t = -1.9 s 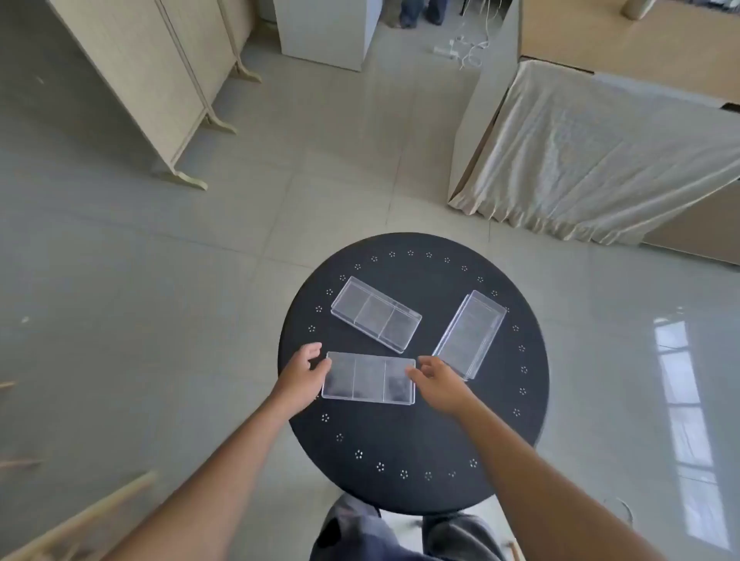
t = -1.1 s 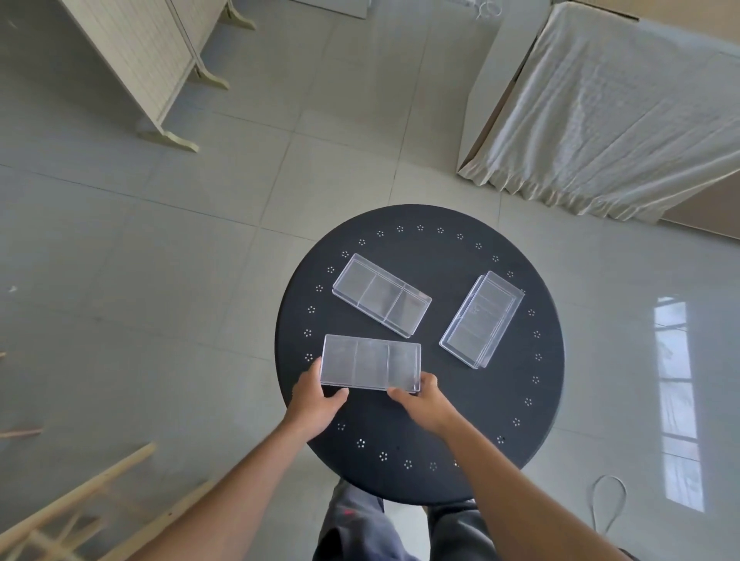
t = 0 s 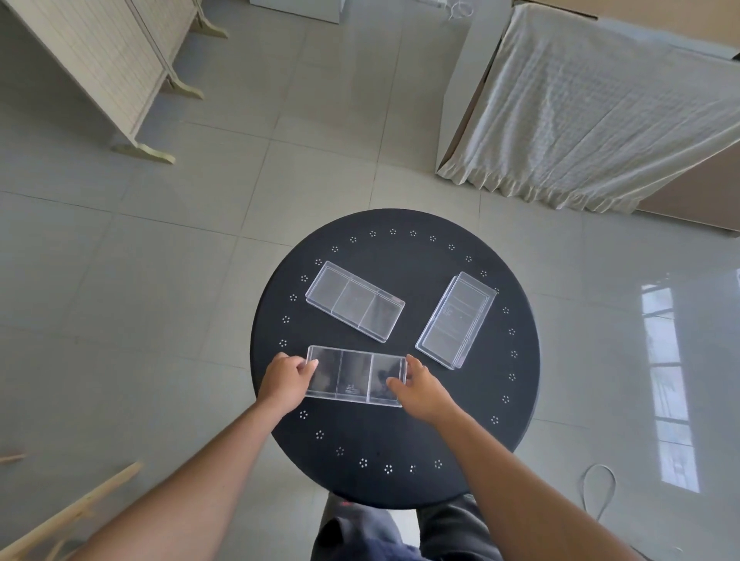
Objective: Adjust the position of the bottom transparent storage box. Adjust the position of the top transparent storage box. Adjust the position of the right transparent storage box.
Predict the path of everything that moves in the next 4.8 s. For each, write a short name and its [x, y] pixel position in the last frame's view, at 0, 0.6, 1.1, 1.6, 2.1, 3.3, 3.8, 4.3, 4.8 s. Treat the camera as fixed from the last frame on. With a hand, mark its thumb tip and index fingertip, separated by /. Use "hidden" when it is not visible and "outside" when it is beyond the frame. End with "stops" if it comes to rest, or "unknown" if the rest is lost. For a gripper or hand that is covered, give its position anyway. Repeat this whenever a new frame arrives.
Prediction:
clear three-compartment storage box: [457, 320] [457, 320] [457, 320] [457, 320] [457, 320] [458, 327] [475, 331] [476, 345] [478, 342]
left hand: [314, 361]/[301, 384] [312, 299]/[305, 305] [322, 321]/[309, 289] [309, 289]/[305, 298] [316, 290]/[309, 283] [446, 361]/[434, 353] [448, 351]/[441, 352] [441, 351]/[439, 370] [418, 344]/[426, 344]
right hand: [390, 379]/[410, 356] [386, 347]/[406, 328] [379, 333]/[398, 313] [387, 319]/[403, 298] [399, 304]/[410, 284] [502, 346]/[501, 328] [520, 326]/[519, 301] [507, 340]/[505, 306] [478, 337]/[476, 308]

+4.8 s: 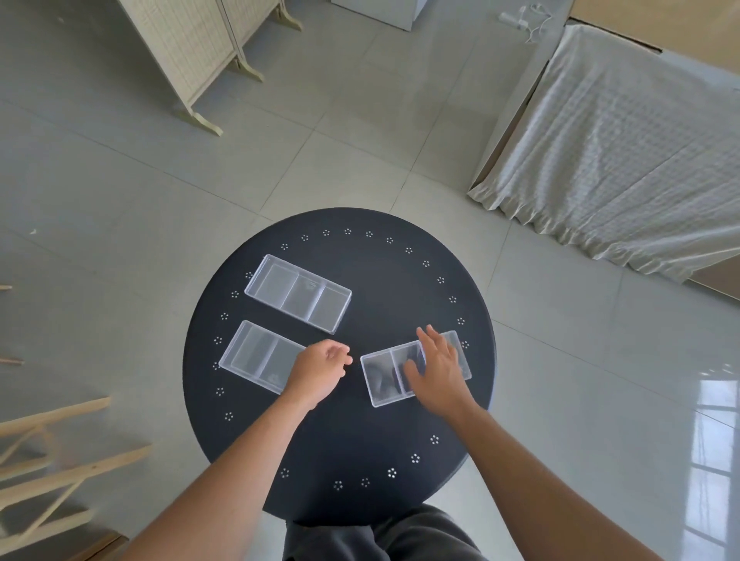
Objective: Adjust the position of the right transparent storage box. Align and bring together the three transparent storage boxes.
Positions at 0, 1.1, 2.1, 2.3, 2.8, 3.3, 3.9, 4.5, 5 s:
clear three-compartment storage box: [269, 360] [269, 360] [281, 361] [287, 347] [298, 319] [291, 317] stops
clear three-compartment storage box: [298, 294] [315, 264] stops
clear three-compartment storage box: [415, 369] [411, 365] [411, 365] [411, 365] [411, 365] [411, 367] [404, 386] [335, 401] [278, 386]
left hand: [339, 351]/[350, 354] [270, 287]/[279, 263] [235, 367]/[253, 337] [240, 351]/[259, 322] [252, 320]/[269, 293] [304, 352]/[323, 331] [352, 432]/[364, 388] [270, 430]/[296, 390] [216, 405]/[239, 367]
right hand: [409, 362]/[421, 332] [327, 309]/[350, 284] [294, 396]/[307, 356] [300, 382]/[313, 342] [307, 349]/[320, 315] [393, 355]/[415, 336] [410, 405]/[437, 373] [341, 434]/[369, 401] [278, 426]/[311, 394]

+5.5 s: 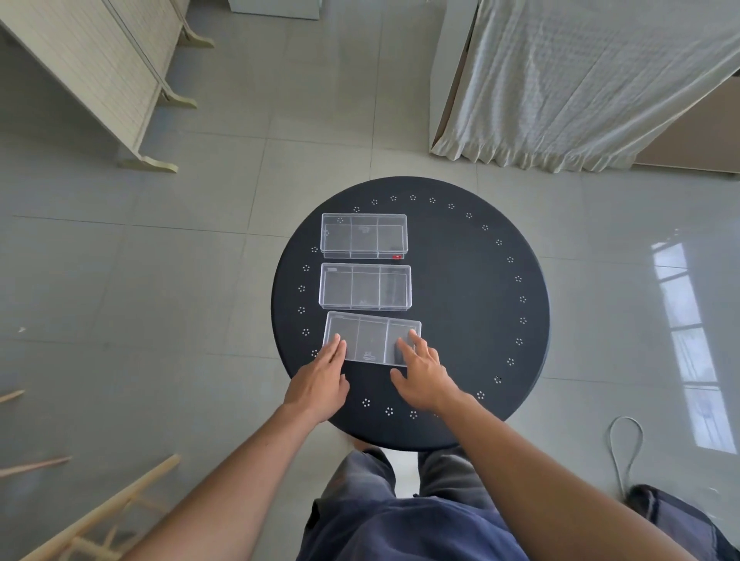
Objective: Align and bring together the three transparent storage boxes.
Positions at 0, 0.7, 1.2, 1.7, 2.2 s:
clear three-compartment storage box: [365, 286] [365, 286] [365, 286] [365, 270] [364, 272]
clear three-compartment storage box: [371, 339] [369, 322] [368, 306] stops
left hand: [343, 372]/[342, 336] [341, 355]/[341, 322] [330, 299]/[329, 288] [336, 238]/[319, 240] [338, 239]/[324, 238]
right hand: [394, 371]/[401, 341] [399, 354]/[403, 321] [400, 304]/[404, 291] [390, 252]/[414, 251] [386, 249]/[407, 246]

